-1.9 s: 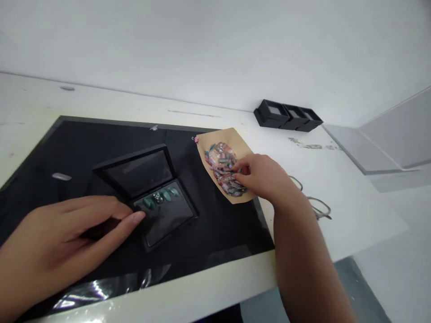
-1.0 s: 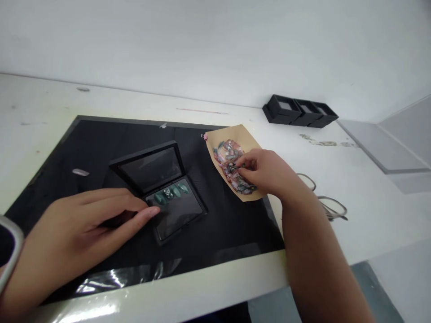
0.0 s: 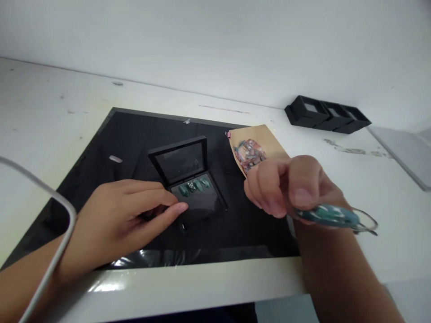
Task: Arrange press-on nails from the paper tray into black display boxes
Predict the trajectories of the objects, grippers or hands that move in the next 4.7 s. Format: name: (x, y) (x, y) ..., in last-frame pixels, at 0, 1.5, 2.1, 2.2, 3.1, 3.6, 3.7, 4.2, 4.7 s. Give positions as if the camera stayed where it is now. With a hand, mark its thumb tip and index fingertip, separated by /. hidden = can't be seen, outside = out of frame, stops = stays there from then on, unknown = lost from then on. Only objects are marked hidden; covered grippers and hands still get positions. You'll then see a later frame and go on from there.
green patterned press-on nail: (329, 215) (188, 216) (184, 230) (183, 232) (186, 241) (182, 242) (185, 245) (191, 241) (190, 240)
left hand: (180, 206)/(177, 209) (187, 233)/(197, 211) (190, 249)/(194, 230) (188, 247)/(194, 229) (187, 258)/(191, 242) (185, 255)/(197, 237) (188, 265)/(194, 237) (190, 252)/(191, 240) (188, 254)/(183, 239)
right hand: (294, 212)/(303, 220) (183, 223)/(192, 248) (180, 234)/(195, 259) (181, 231)/(198, 259) (177, 244)/(196, 263) (175, 250)/(198, 268) (174, 251)/(199, 268) (180, 230)/(190, 253) (182, 227)/(180, 236)

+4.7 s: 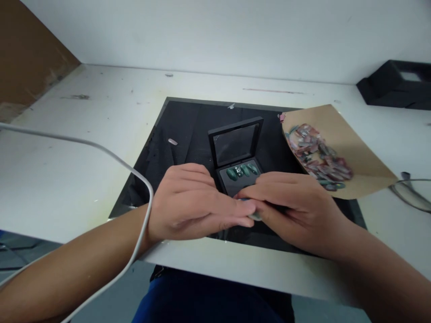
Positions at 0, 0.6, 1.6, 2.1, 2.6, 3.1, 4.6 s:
green patterned press-on nail: (255, 215) (250, 212) (229, 188) (241, 194) (254, 201) (254, 205) (251, 200)
left hand: (256, 227)/(250, 213) (248, 212)/(245, 207) (230, 190)/(226, 198) (246, 196)/(243, 197) (252, 205)/(241, 210) (256, 216)/(247, 205) (246, 201)/(241, 195)
right hand: (244, 203)/(238, 212) (315, 143)/(315, 149) (291, 152)/(292, 140) (257, 189)/(233, 185) (257, 193)/(251, 206) (257, 202)/(241, 202) unknown

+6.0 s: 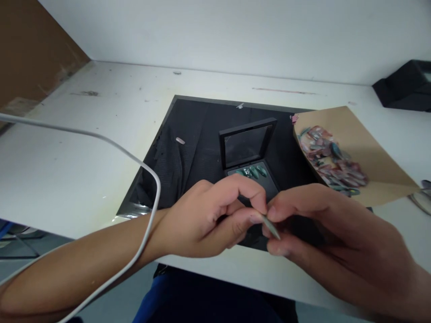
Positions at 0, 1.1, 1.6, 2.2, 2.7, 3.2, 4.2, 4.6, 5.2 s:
green patterned press-on nail: (271, 227) (271, 238) (266, 222) (273, 220) (273, 220) (259, 208) (256, 199) (255, 197) (263, 194)
left hand: (258, 226)/(264, 216) (266, 231)/(267, 226) (259, 230)/(257, 222) (272, 240)/(264, 222) (268, 228)/(268, 220) (255, 203)/(257, 204) (232, 216)/(236, 225) (230, 216)/(236, 222) (246, 211)/(264, 206)
right hand: (261, 237)/(277, 232) (260, 252)/(277, 238) (265, 225)/(273, 229) (282, 212)/(280, 223) (270, 208)/(276, 210) (251, 217)/(245, 209) (261, 205)/(243, 193) (262, 204)/(254, 204) (273, 191)/(266, 198)

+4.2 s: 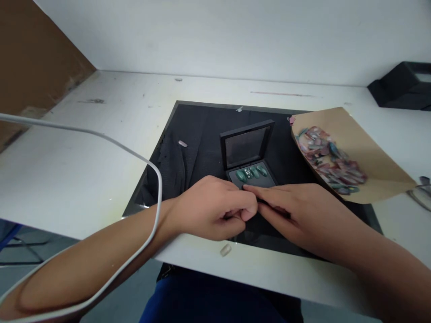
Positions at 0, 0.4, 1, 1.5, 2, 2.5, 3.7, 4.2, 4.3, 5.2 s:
green patterned press-on nail: (257, 199) (256, 197) (264, 193) (270, 179) (266, 173) (261, 166) hidden hidden hidden hidden
left hand: (235, 214)/(239, 223) (232, 215)/(238, 220) (248, 211)/(265, 205) (248, 210)/(258, 210) (241, 208)/(258, 209) (238, 208)/(259, 208) (238, 206)/(256, 208) (238, 206)/(256, 208) (238, 206)/(257, 209) (246, 208)/(259, 201)
right hand: (262, 204)/(244, 193) (263, 203)/(255, 203) (273, 191)/(267, 197) (284, 177)/(271, 183) (282, 172)/(268, 177) (277, 168)/(260, 169) (264, 167)/(251, 158) (266, 168)/(252, 165) (265, 168)/(253, 166) (275, 173)/(265, 175)

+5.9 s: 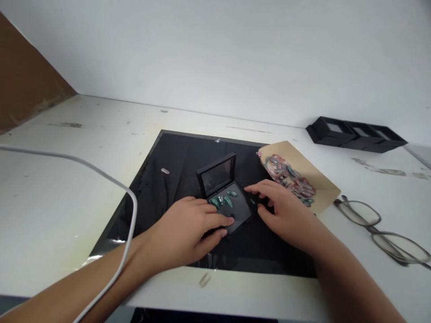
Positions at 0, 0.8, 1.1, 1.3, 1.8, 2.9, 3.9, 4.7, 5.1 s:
green patterned press-on nail: hidden (250, 203) (248, 189) (237, 191) (233, 192) (234, 192) (234, 192) hidden hidden
left hand: (224, 232)/(234, 224) (223, 231)/(229, 225) (223, 232)/(228, 225) (225, 232)/(229, 225) (225, 231)/(230, 225) (215, 208)/(215, 202) (216, 207)/(210, 206) (218, 205)/(215, 202) (217, 203)/(214, 199)
right hand: (261, 202)/(244, 192) (255, 203)/(250, 204) (256, 191)/(249, 192) (246, 191)/(240, 192) (241, 193)/(232, 194) (243, 197)/(238, 191) (241, 202)/(233, 194) (239, 213)/(233, 199) (238, 214)/(232, 199)

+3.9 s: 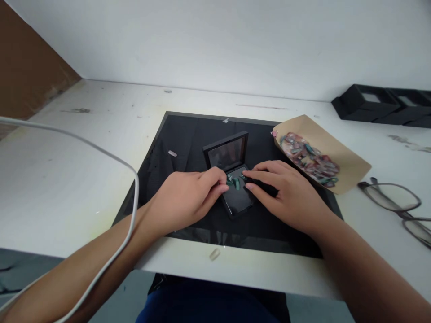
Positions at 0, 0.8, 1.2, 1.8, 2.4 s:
left hand: (224, 187)/(219, 187) (227, 185)/(223, 183) (225, 183)/(222, 180) (227, 190)/(225, 186) (224, 186)/(221, 197)
right hand: (251, 183)/(242, 175) (248, 194)/(242, 181) (247, 195)/(241, 180) (249, 191)/(241, 178) (250, 191)/(242, 180)

